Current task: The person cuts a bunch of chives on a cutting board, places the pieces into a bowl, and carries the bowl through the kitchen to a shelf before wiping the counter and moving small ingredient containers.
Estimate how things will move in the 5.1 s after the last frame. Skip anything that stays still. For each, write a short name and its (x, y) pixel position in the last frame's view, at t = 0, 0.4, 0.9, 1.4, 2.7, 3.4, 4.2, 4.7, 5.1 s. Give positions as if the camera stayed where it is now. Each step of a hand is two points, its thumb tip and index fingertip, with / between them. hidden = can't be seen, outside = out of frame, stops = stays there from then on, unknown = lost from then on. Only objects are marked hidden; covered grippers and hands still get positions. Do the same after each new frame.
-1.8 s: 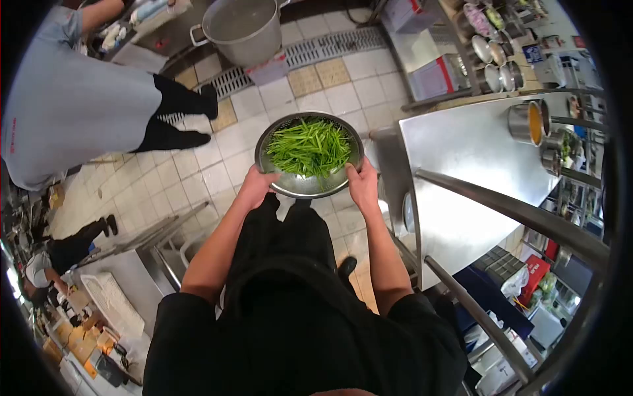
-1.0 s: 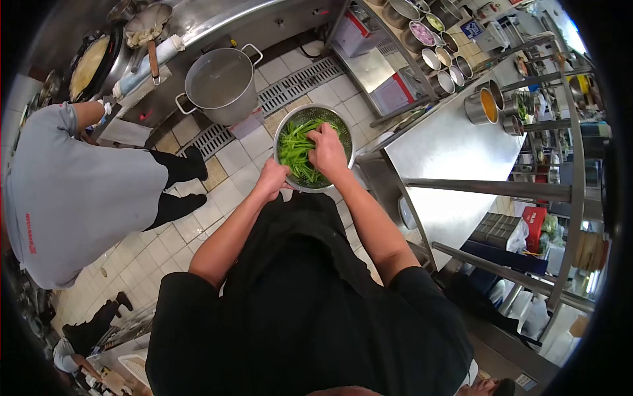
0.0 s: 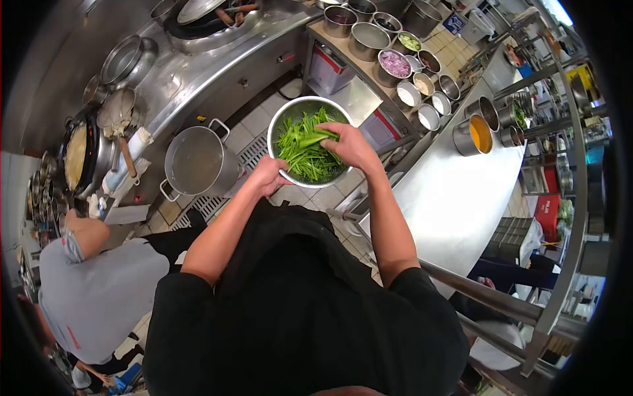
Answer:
steel colander bowl of cut chives: (311, 142) (341, 109) (359, 89) (343, 94) (385, 49) (433, 56) (432, 51) (422, 36) (430, 45)
large handful of cut chives: (318, 134) hidden hidden hidden (394, 52) (461, 75) (450, 85) stops
left hand: (289, 165)/(294, 156) (314, 126)/(320, 119) (329, 94)/(337, 95) (314, 99)/(321, 99) (362, 54)/(365, 57) (415, 58)/(414, 62) (414, 54)/(414, 58) (402, 39)/(401, 42) (410, 47)/(410, 50)
right hand: (325, 141)/(321, 126) (322, 127)/(328, 103) (350, 102)/(358, 77) (331, 109)/(333, 96) (392, 48)/(401, 40) (467, 66)/(473, 67) (455, 72)/(459, 71) (422, 47)/(421, 43) (452, 53)/(451, 52)

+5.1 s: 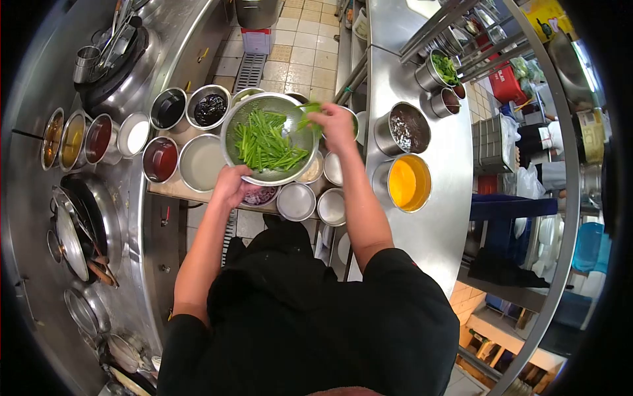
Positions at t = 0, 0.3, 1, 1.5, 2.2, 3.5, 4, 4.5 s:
steel colander bowl of cut chives: (270, 139) (268, 143) (271, 197) (335, 360) (351, 336) (342, 285) stops
small handful of cut chives: (310, 116) (332, 121) (346, 128) (346, 128) hidden hidden hidden hidden
left hand: (250, 170)/(253, 163) (248, 173)/(252, 165) (235, 222)/(240, 212) (317, 354)/(323, 344) (364, 349)/(369, 352) (357, 344)/(361, 345) (356, 341)/(357, 341) (376, 355)/(376, 350)
right hand: (310, 115)/(309, 108) (335, 125)/(335, 119) (337, 197)/(353, 182) (323, 378)/(331, 370) (338, 343)/(339, 340) (340, 301)/(335, 300) (320, 369)/(313, 368) (299, 386)/(294, 384)

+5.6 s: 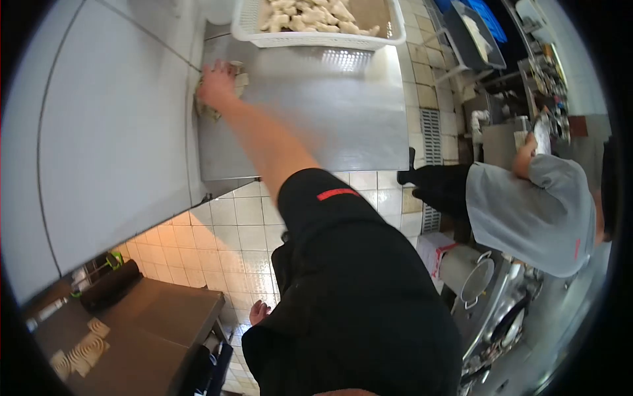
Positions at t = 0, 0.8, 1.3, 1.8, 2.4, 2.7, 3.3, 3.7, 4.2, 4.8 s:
pale green rag: (224, 89) (391, 143) (259, 158) (399, 158) (283, 145) (219, 130) hidden hidden hidden hidden
left hand: (264, 304)/(263, 301) (247, 238)/(247, 236) (245, 228)/(245, 229) (240, 224)/(241, 228) (264, 296)/(268, 300) (273, 310)/(274, 309) (275, 346)/(278, 342) (254, 386)/(256, 381) outside outside
right hand: (201, 84)/(207, 71) (385, 140)/(397, 124) (243, 181)/(237, 158) (392, 157)/(402, 138) (298, 131)/(297, 102) (244, 123)/(236, 97) (212, 269)/(213, 263) (194, 320)/(193, 317) (222, 381)/(222, 377) outside

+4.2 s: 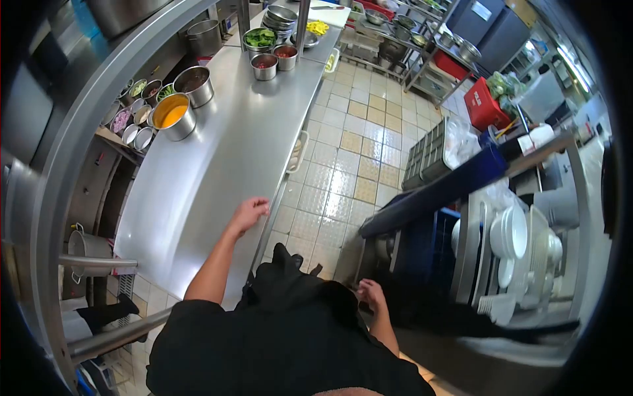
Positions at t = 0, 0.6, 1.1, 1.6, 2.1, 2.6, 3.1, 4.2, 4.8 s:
yellow cloth: (318, 28) (318, 28) (318, 28) (316, 25) (316, 32) (312, 59) (300, 63) (289, 61) (233, 61)
small steel pot of red chopped chili: (264, 66) (264, 66) (264, 66) (270, 56) (281, 46) stops
small steel pot of orange-red chili sauce: (285, 56) (285, 56) (285, 56) (285, 56) (285, 56) (285, 56) (285, 56) (267, 49) (273, 78)
steel pot of bok choy: (259, 41) (259, 41) (259, 41) (259, 41) (259, 41) (257, 45) (232, 75) stops
left hand: (268, 207)/(268, 203) (270, 75)/(268, 77) (257, 70)/(253, 75) (260, 73)/(255, 75) (250, 69)/(240, 78) (252, 54)/(251, 56) (226, 84)/(221, 85) (262, 54)/(260, 56) (274, 86)/(268, 89)
right hand: (361, 283)/(362, 280) (377, 175)/(375, 177) (358, 82)/(356, 85) (320, 33)/(323, 27) (318, 37)/(320, 31) (321, 66)/(317, 62) (305, 70)/(297, 61) (288, 70)/(286, 59) (230, 67)/(224, 63)

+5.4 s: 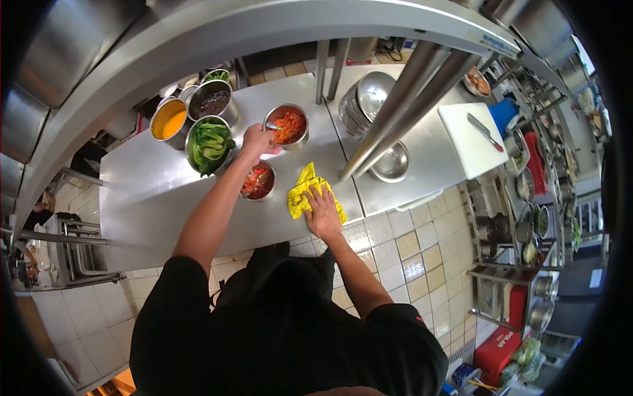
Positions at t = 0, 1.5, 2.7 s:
yellow cloth: (314, 196) (310, 204) (294, 214)
small steel pot of orange-red chili sauce: (287, 126) (318, 154) (318, 154)
left hand: (272, 134)/(274, 132) (186, 167)/(195, 163) (207, 210)/(210, 206)
right hand: (306, 210)/(307, 192) (304, 214)/(308, 196) (291, 225)/(288, 212)

